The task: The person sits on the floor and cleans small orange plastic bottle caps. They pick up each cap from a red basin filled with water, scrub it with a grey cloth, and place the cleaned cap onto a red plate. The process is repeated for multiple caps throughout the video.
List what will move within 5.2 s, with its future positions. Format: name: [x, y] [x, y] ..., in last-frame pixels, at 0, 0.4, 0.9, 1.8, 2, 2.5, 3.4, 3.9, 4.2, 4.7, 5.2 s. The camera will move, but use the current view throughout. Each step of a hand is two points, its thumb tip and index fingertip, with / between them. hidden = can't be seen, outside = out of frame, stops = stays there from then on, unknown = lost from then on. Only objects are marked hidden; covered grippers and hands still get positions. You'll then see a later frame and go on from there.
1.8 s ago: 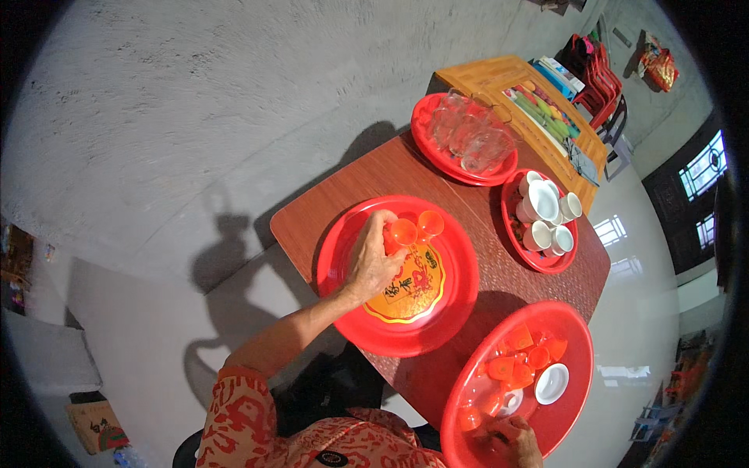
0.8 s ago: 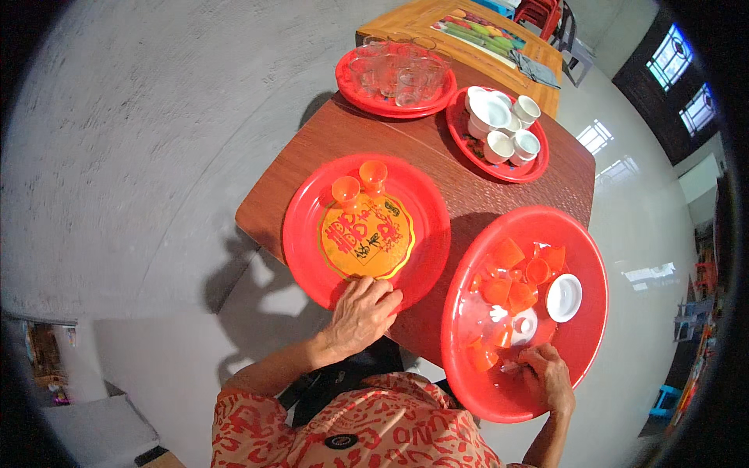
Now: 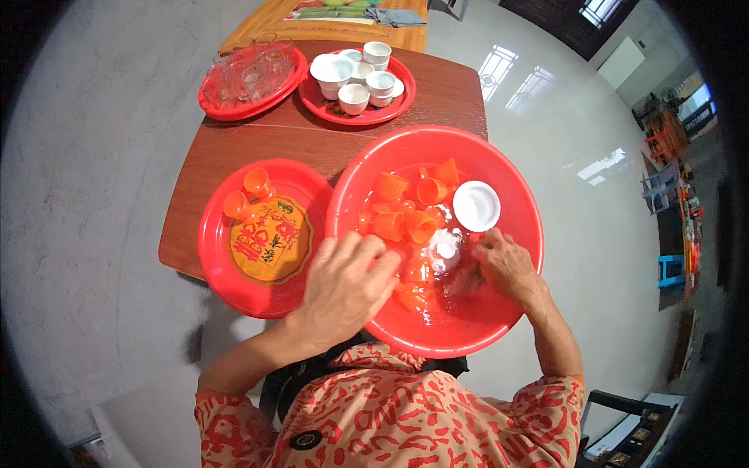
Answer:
small orange plastic cup: [391, 226] [410, 229] [433, 234] [443, 258] [441, 256] [432, 242] [432, 241] [446, 245] [450, 234] [438, 221] [438, 224]
grey cloth: [466, 276] [451, 277] [479, 250] [466, 249] [465, 243] [465, 263] [457, 224] [457, 234] [444, 263] [468, 251] [429, 226]
left hand: [386, 281]/[390, 258] [400, 234]/[419, 210] [431, 244]/[434, 207] [443, 274]/[445, 238] [443, 273]/[444, 237] [443, 262]/[436, 220] [428, 249]/[431, 218] [429, 259]/[444, 213] [428, 257]/[442, 192] [433, 240]/[434, 197] [413, 210]/[437, 206]
right hand: [474, 272]/[474, 262] [460, 286]/[445, 268] [484, 263]/[486, 238] [460, 252]/[472, 236] [458, 249]/[471, 227] [460, 275]/[462, 258] [456, 229]/[455, 209] [464, 238]/[457, 229] [461, 264]/[449, 253] [475, 247]/[475, 246] [443, 242]/[447, 222]

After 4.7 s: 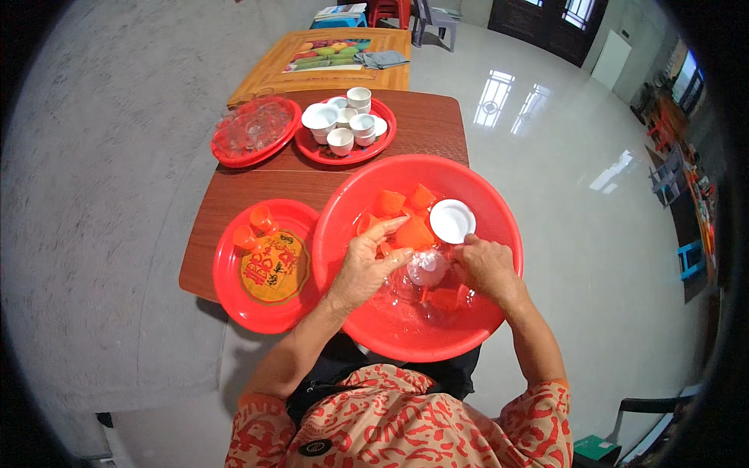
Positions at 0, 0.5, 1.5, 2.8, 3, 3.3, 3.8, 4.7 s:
small orange plastic cup: [410, 235] [409, 238] [408, 245] [402, 259] [409, 250] [407, 241] [415, 269] [410, 263]
grey cloth: [456, 267] [398, 239] [418, 273] [411, 246] [426, 260] [457, 280] [423, 249] [423, 272]
left hand: [411, 254]/[410, 217] [391, 229]/[412, 224] [414, 239]/[420, 230] [385, 228]/[411, 224] [391, 232]/[417, 228] [394, 226]/[415, 226] [408, 239]/[422, 236] [412, 282]/[413, 252]
right hand: [463, 262]/[464, 262] [415, 253]/[412, 234] [428, 279]/[422, 264] [422, 265]/[416, 243] [431, 273]/[425, 255] [466, 278]/[465, 272] [433, 257]/[432, 238] [429, 287]/[421, 273]

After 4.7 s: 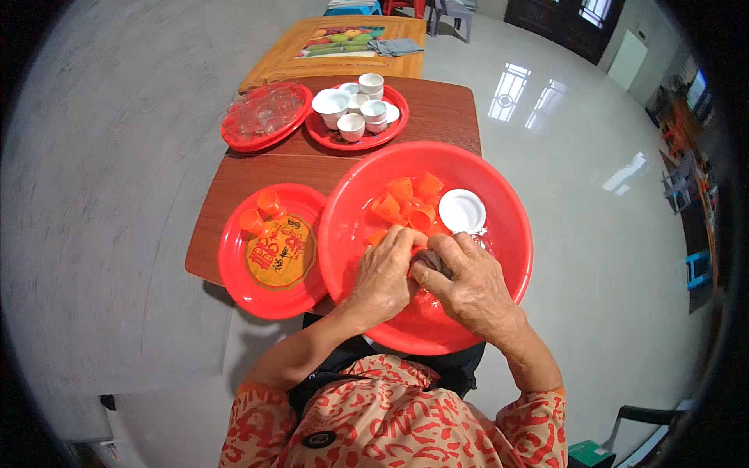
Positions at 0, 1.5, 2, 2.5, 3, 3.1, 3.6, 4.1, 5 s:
small orange plastic cup: [417, 252] [328, 242] [255, 245] [242, 241] stops
small orange plastic cup: hidden [425, 297] [425, 297] [425, 297] [428, 301] [431, 306] [418, 249] [425, 253] [412, 250]
grey cloth: [429, 261] [474, 266] [484, 270] [483, 259] [460, 269] [467, 278] [452, 252] [438, 241] [459, 276]
left hand: [418, 271]/[421, 240] [341, 254]/[312, 227] [265, 250]/[240, 242] [256, 257]/[219, 241] [412, 305]/[419, 284] [418, 304]/[429, 285] [422, 234]/[433, 229] [422, 243]/[429, 222] [400, 229]/[412, 225]
right hand: [435, 277]/[428, 262] [480, 272]/[468, 257] [485, 281]/[472, 257] [483, 270]/[478, 249] [471, 276]/[465, 265] [473, 275]/[469, 270] [453, 267]/[452, 240] [443, 245]/[439, 228] [464, 273]/[465, 270]

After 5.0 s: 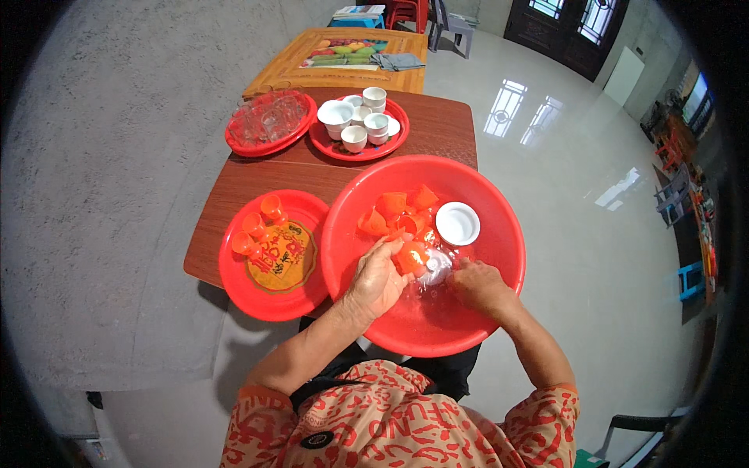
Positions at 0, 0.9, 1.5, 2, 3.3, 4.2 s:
small orange plastic cup: [408, 257] [414, 265] [418, 245] [417, 264] [419, 267] [399, 269]
grey cloth: [452, 284] [425, 247] [459, 274] [436, 258] [436, 247] [424, 256]
left hand: [397, 238]/[408, 234] [413, 253]/[425, 234] [417, 258]/[416, 243] [419, 272]/[423, 250] [416, 256]/[419, 237] [402, 241]/[419, 237]
right hand: [456, 282]/[457, 278] [434, 262]/[430, 246] [461, 281]/[456, 273] [447, 254]/[441, 242] [436, 268]/[432, 255] [425, 272]/[422, 258]

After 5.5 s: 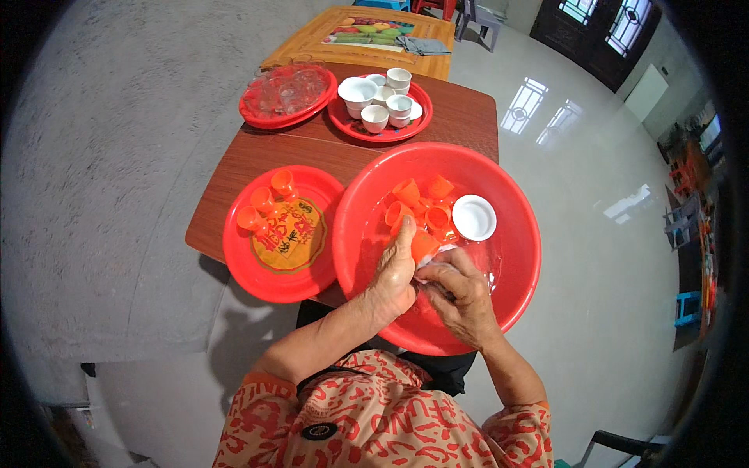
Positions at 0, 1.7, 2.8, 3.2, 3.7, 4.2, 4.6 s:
small orange plastic cup: [423, 246] [418, 244] [416, 238] [427, 239] [443, 248] [469, 251] [312, 235]
grey cloth: [435, 267] [470, 264] [435, 241] [462, 278] [444, 296] stops
left hand: [402, 215]/[432, 218] [406, 224]/[408, 224] [428, 244]/[431, 220] [413, 221]/[421, 215] [441, 243]/[437, 231] [450, 270]/[463, 240] [328, 248]/[303, 222]
right hand: [426, 286]/[424, 272] [475, 272]/[473, 257] [449, 260]/[439, 245] [467, 285]/[461, 271] [452, 275]/[462, 233] [469, 274]/[475, 226] [461, 268]/[459, 237]

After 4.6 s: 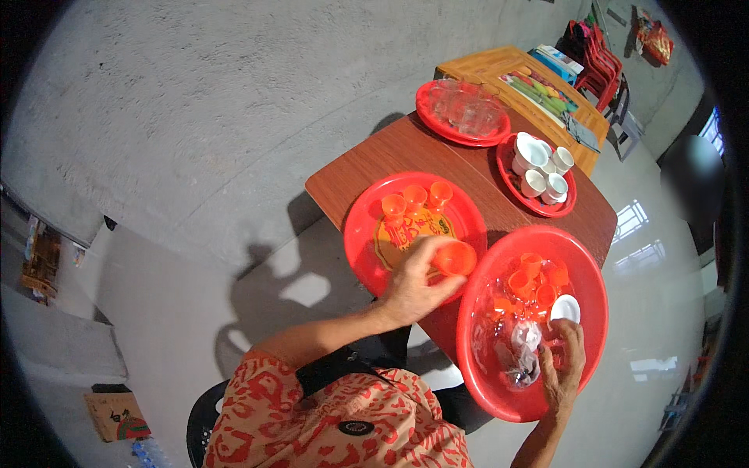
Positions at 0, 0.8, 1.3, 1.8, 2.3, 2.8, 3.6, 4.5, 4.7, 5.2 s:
small orange plastic cup: [453, 259] [372, 229] [389, 242] [388, 229] [379, 225] stops
small orange plastic cup: [501, 308] [501, 308] [501, 308] [501, 308] [501, 308] [513, 308] [533, 308] [528, 324] [527, 315] [525, 299]
grey cloth: [520, 364] [516, 359] [507, 358] [503, 360] [501, 362] [511, 357] [539, 331] [551, 332] [537, 343] [540, 327]
left hand: [458, 277]/[453, 244] [383, 251]/[368, 214] [388, 256]/[380, 223] [393, 247]/[379, 220] [382, 243]/[359, 205] [496, 320]/[498, 305] [533, 321]/[544, 298] [526, 326]/[549, 304] [526, 311]/[543, 296] [521, 298]/[535, 300]
right hand: [542, 350]/[556, 325] [530, 357]/[538, 340] [512, 377]/[513, 359] [509, 373]/[508, 362] [504, 374]/[496, 362] [502, 374]/[501, 358] [531, 342]/[546, 328] [546, 329]/[551, 323] [528, 352]/[531, 346] [522, 345]/[538, 326]

